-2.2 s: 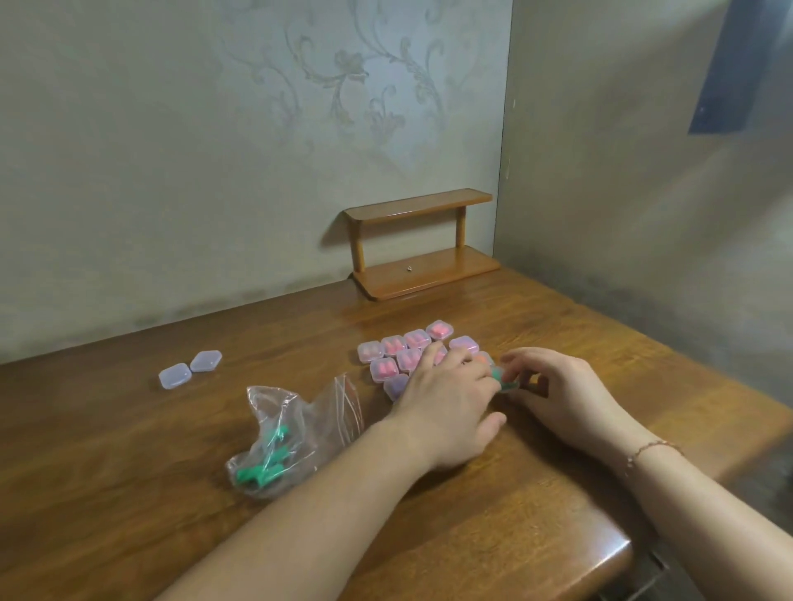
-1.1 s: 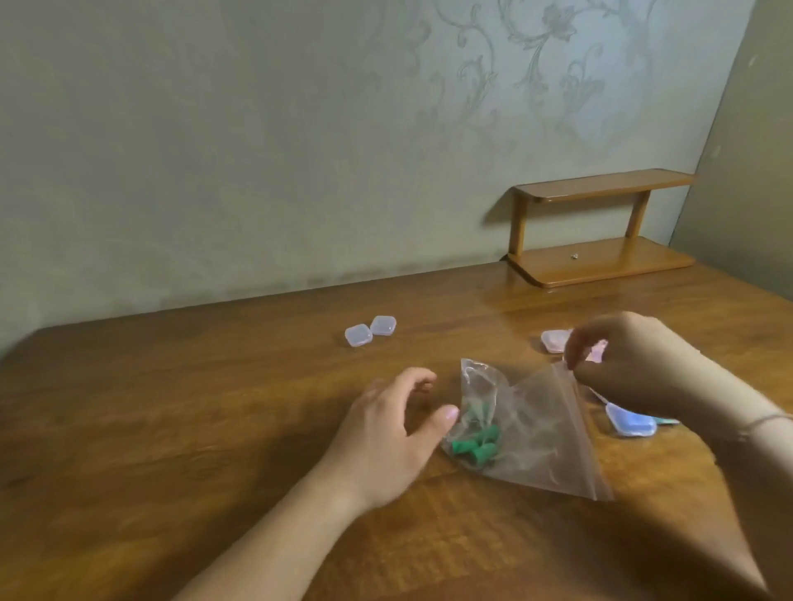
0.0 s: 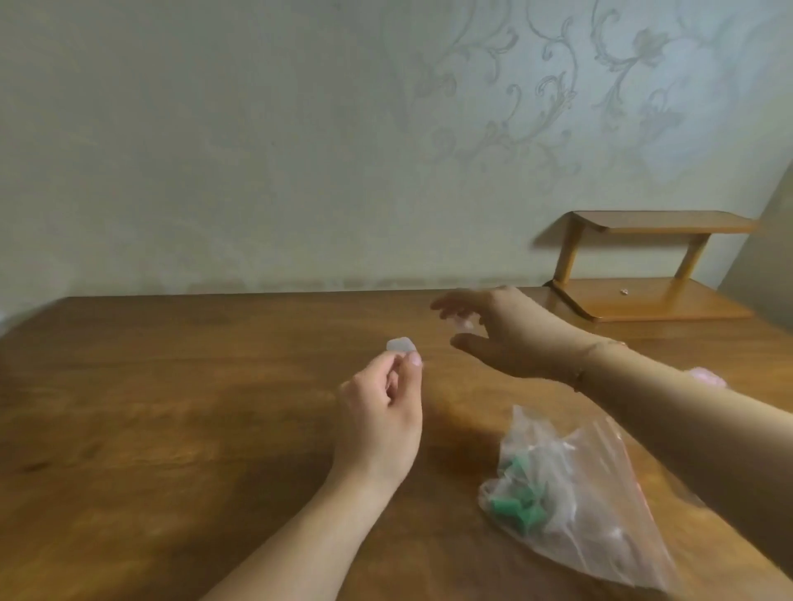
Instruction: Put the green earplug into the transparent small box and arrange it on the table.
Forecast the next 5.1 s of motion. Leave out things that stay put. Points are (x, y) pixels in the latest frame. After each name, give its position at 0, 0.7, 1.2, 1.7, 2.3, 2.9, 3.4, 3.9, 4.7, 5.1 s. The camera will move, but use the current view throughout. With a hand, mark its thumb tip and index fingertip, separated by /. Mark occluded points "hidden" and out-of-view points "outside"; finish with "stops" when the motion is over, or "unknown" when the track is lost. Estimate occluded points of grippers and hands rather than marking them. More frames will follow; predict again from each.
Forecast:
small clear hinged box: (400, 347) (476, 396) (490, 403) (448, 411) (454, 425) (413, 394) (431, 416) (433, 420) (482, 451) (472, 438)
clear zip plastic bag: (576, 498) (576, 498) (576, 498) (576, 498) (576, 498) (518, 483) (517, 490) (533, 486) (555, 524) (555, 524)
green foam earplug: hidden hidden hidden hidden hidden hidden hidden (537, 463) (509, 472) (496, 464)
left hand: (418, 352)/(424, 383) (529, 416)/(536, 405) (548, 433)/(543, 408) (495, 412)/(502, 388) (501, 420)/(511, 411) (468, 397)/(475, 384) (464, 395)/(477, 403) (461, 386)/(482, 413) (509, 400)/(558, 448) (480, 378)/(543, 439)
right hand: (454, 337)/(431, 302) (520, 420)/(522, 410) (539, 413)/(527, 411) (653, 431)/(660, 441) (567, 467)/(553, 472) (519, 462)/(508, 448) (501, 456)/(481, 441) (545, 458)/(534, 452) (504, 451)/(496, 428) (512, 460)/(479, 447)

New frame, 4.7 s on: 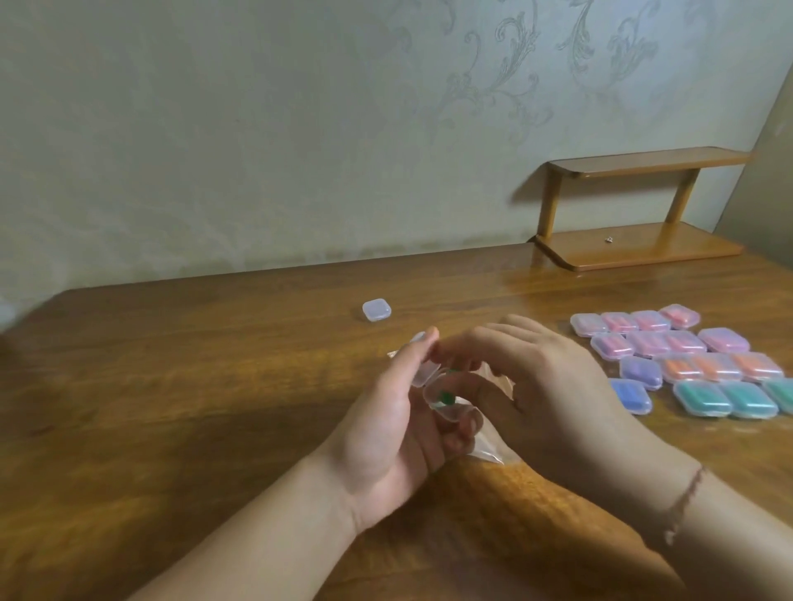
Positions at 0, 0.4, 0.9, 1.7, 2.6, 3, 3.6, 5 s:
small clear hinged box: (442, 392) (429, 380) (365, 349) (375, 357) (378, 361) (381, 360) (420, 376) (433, 393)
clear zip plastic bag: (488, 440) (488, 440) (488, 440) (446, 399) (451, 414) (486, 414) stops
green foam earplug: (447, 398) (428, 389) (366, 360) (377, 367) (378, 371) (381, 370) (418, 390) (427, 393)
green foam earplug: hidden hidden hidden hidden (435, 407) (483, 331) (457, 354) (440, 393)
left hand: (443, 331)/(490, 371) (417, 314)/(477, 365) (337, 298)/(398, 325) (349, 307)/(408, 336) (359, 309)/(413, 338) (366, 297)/(421, 333) (397, 308)/(468, 344) (442, 395)/(430, 280)
right hand: (445, 381)/(433, 358) (439, 382)/(415, 375) (484, 391)/(479, 393) (438, 386)/(436, 382) (442, 414)/(439, 403) (494, 339)/(486, 315) (479, 365)/(450, 340) (438, 438)/(443, 388)

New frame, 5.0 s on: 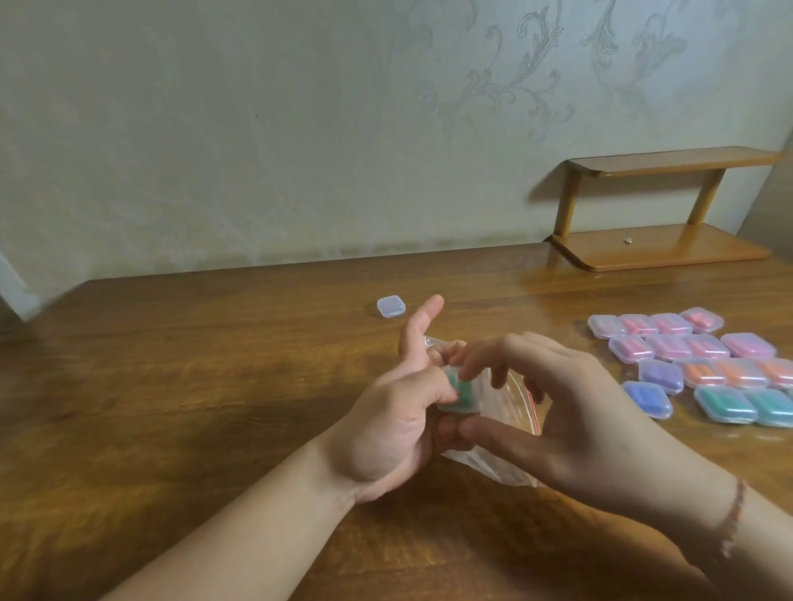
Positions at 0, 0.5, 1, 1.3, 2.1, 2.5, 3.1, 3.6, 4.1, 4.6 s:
small clear hinged box: (458, 390) (516, 353) (711, 450) (723, 442) hidden hidden (704, 438) stops
small clear hinged box: (390, 306) (390, 306) (390, 306) (390, 306) (393, 305) (429, 331) (466, 416) (458, 423) (365, 370) (403, 401)
clear zip plastic bag: (502, 427) (502, 427) (502, 427) (502, 427) (502, 427) (502, 427) (502, 427) (502, 427) (502, 427) (467, 415)
green foam earplug: (452, 390) (509, 352) (704, 450) (717, 441) hidden hidden (694, 439) stops
green foam earplug: (466, 390) (526, 353) (722, 450) (737, 443) hidden hidden (710, 438) stops
left hand: (461, 393)/(450, 278) (529, 381)/(524, 318) (646, 427)/(628, 402) (664, 419)/(662, 406) (405, 309)/(407, 282) (457, 354)/(437, 271) (481, 423)/(480, 377) (487, 452)/(470, 354) (380, 337)/(404, 328) (405, 356)/(429, 376)
right hand: (456, 436)/(462, 386) (522, 380)/(521, 351) (722, 479)/(722, 455) (733, 476)/(737, 451) (533, 387)/(536, 390) (547, 348)/(530, 317) (485, 424)/(494, 410) (475, 429)/(489, 418) (518, 378)/(516, 378) (458, 424)/(450, 417)

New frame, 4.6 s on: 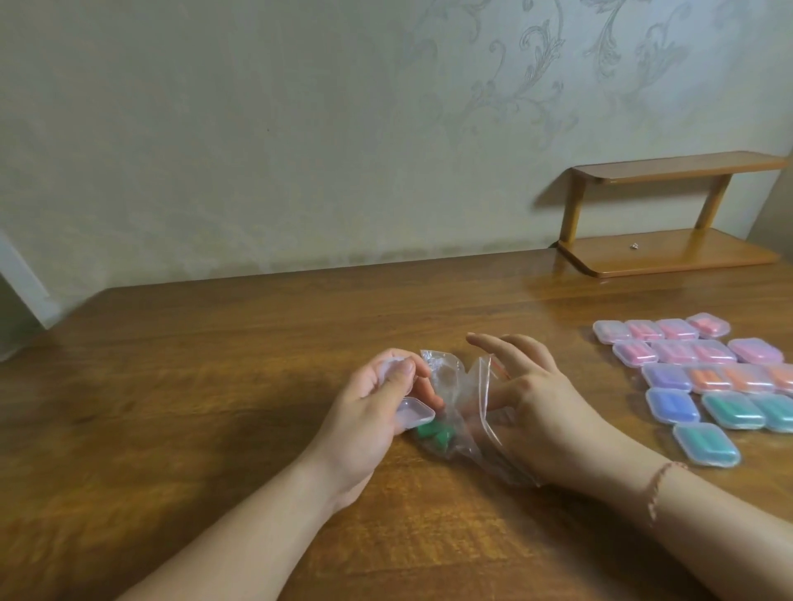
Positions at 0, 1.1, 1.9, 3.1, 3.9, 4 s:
small clear hinged box: (409, 405) (415, 422) (403, 413) (407, 407) (423, 423) (424, 427)
clear zip plastic bag: (471, 419) (486, 418) (446, 406) (486, 408) (504, 402) (509, 399)
green foam earplug: hidden (520, 390) (407, 410) (414, 402) (428, 417) (429, 420)
green foam earplug: hidden hidden hidden (439, 421) (477, 406) (516, 385)
left hand: (411, 361)/(434, 381) (415, 369)/(435, 388) (389, 358)/(432, 377) (379, 346)/(414, 384) (411, 362)/(433, 402) (414, 367)/(433, 404)
right hand: (463, 428)/(455, 421) (522, 404)/(524, 391) (391, 443)/(396, 397) (456, 420)/(457, 380) (486, 398)/(479, 380) (517, 388)/(517, 374)

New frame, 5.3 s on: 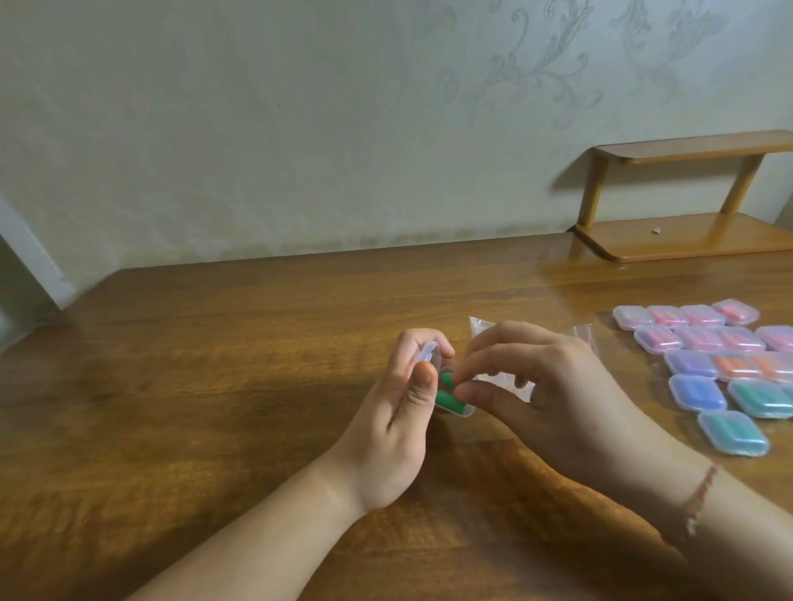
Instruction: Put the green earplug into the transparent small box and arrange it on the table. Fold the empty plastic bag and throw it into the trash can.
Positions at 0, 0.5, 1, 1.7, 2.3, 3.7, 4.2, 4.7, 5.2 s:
small clear hinged box: (451, 393) (446, 398) (455, 373) outside outside stops
clear zip plastic bag: (520, 378) (520, 378) (520, 378) (520, 378) (520, 378) (588, 304) (588, 305) (535, 324) (542, 425)
green foam earplug: (449, 380) (448, 394) (459, 369) outside outside stops
green foam earplug: (450, 403) (440, 402) (450, 375) outside outside stops
left hand: (429, 360)/(459, 355) (482, 404)/(460, 315) (486, 395)/(461, 357) (743, 481)/(720, 425) (778, 458)/(737, 408) (492, 314)/(489, 357) (477, 296)/(491, 301) (416, 287)/(435, 300) (555, 303)/(538, 314)
right hand: (463, 386)/(446, 380) (461, 424)/(429, 370) (470, 382)/(463, 345) outside outside (673, 259)/(645, 268) (644, 274)/(645, 257) (605, 297)/(625, 249) (570, 335)/(565, 278)

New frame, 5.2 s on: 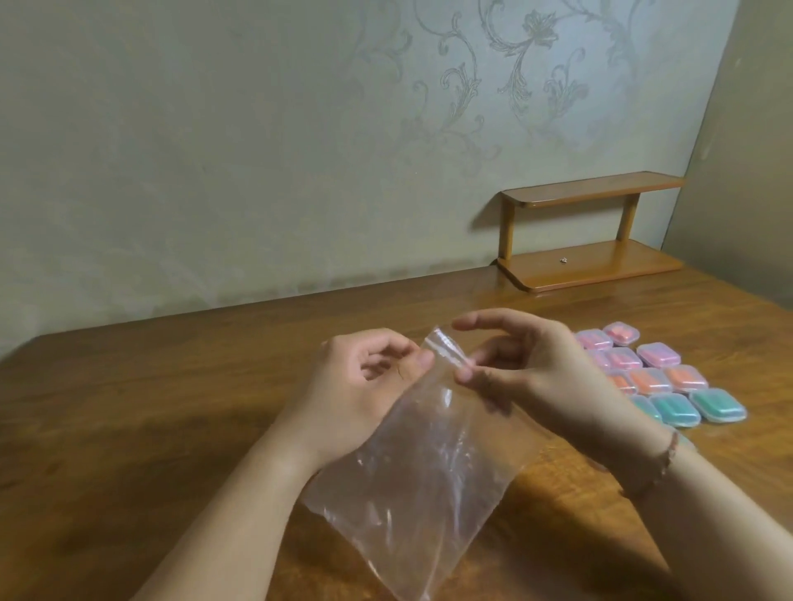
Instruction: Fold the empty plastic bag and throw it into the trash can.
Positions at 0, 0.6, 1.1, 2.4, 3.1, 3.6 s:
clear zip plastic bag: (421, 471) (411, 499) (376, 438) (455, 361) outside outside
left hand: (436, 353)/(433, 360) (441, 370)/(447, 405) (347, 325)/(355, 354) (417, 380)/(406, 344) outside outside
right hand: (457, 378)/(453, 326) (434, 388)/(440, 408) (460, 382)/(460, 398) (499, 352)/(496, 354) unknown

